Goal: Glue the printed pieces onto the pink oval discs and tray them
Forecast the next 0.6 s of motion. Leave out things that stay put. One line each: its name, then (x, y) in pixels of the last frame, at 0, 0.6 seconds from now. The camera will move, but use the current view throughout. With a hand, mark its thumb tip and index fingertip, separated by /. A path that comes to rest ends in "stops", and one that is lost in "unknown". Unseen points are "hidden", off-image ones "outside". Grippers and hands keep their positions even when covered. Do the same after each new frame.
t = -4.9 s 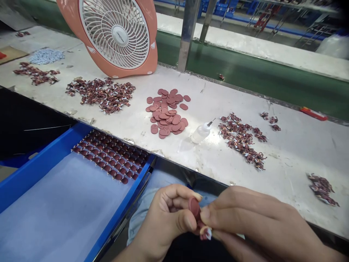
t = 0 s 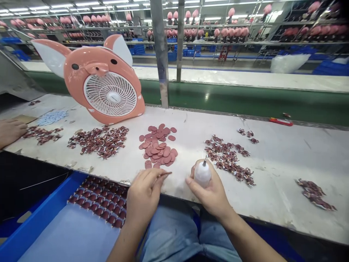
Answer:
clear glue bottle: (202, 175) (206, 197)
pink oval disc: (166, 174) (183, 203)
left hand: (164, 176)/(168, 175) (183, 210)/(181, 195)
right hand: (188, 178)/(194, 173) (206, 200)/(208, 183)

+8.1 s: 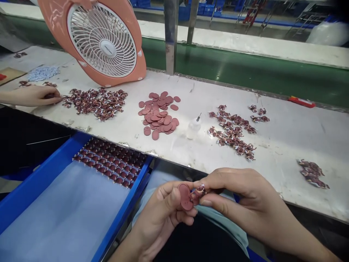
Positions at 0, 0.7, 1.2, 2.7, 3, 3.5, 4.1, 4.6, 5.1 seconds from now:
pink oval disc: (185, 197) (185, 196) (184, 194) (183, 201) (180, 191) (176, 188) (172, 185) (172, 185) (167, 186)
printed figure piece: (198, 192) (191, 195) (189, 193) (186, 217) (184, 202) (179, 196) (173, 186) (172, 188) (166, 184)
left hand: (179, 187)/(194, 190) (179, 187)/(189, 201) (178, 184)/(188, 193) (179, 200)/(187, 194) (177, 188)/(185, 189) (172, 182)/(182, 190) (166, 179)/(173, 186) (166, 179)/(173, 184) (157, 178)/(173, 182)
right hand: (202, 200)/(191, 191) (196, 200)/(192, 201) (195, 197)/(190, 200) (193, 211)/(178, 210) (190, 202)/(182, 205) (184, 199)/(175, 199) (179, 192)/(168, 184) (176, 191)/(172, 190) (183, 177)/(175, 176)

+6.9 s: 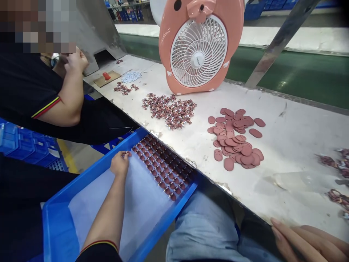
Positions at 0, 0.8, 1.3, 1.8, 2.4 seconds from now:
clear glue bottle: (297, 181) (297, 181) (297, 181) outside outside
pink oval disc: (127, 156) (128, 154) (135, 155) stops
printed figure piece: (127, 154) (129, 152) (135, 153) stops
pink oval disc: (228, 164) (228, 164) (228, 164) (239, 202) outside
left hand: (129, 153)/(125, 151) (130, 151)/(126, 149) (208, 175)/(203, 160) (239, 206)/(252, 201) outside

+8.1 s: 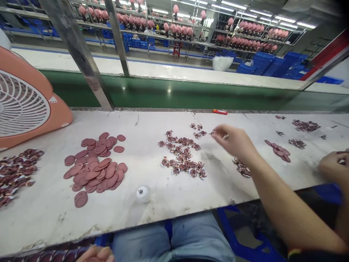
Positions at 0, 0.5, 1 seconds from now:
printed figure piece: (202, 175) (207, 170) (203, 211)
right hand: (211, 137)/(212, 134) (203, 172)/(204, 167) (204, 213)/(193, 207)

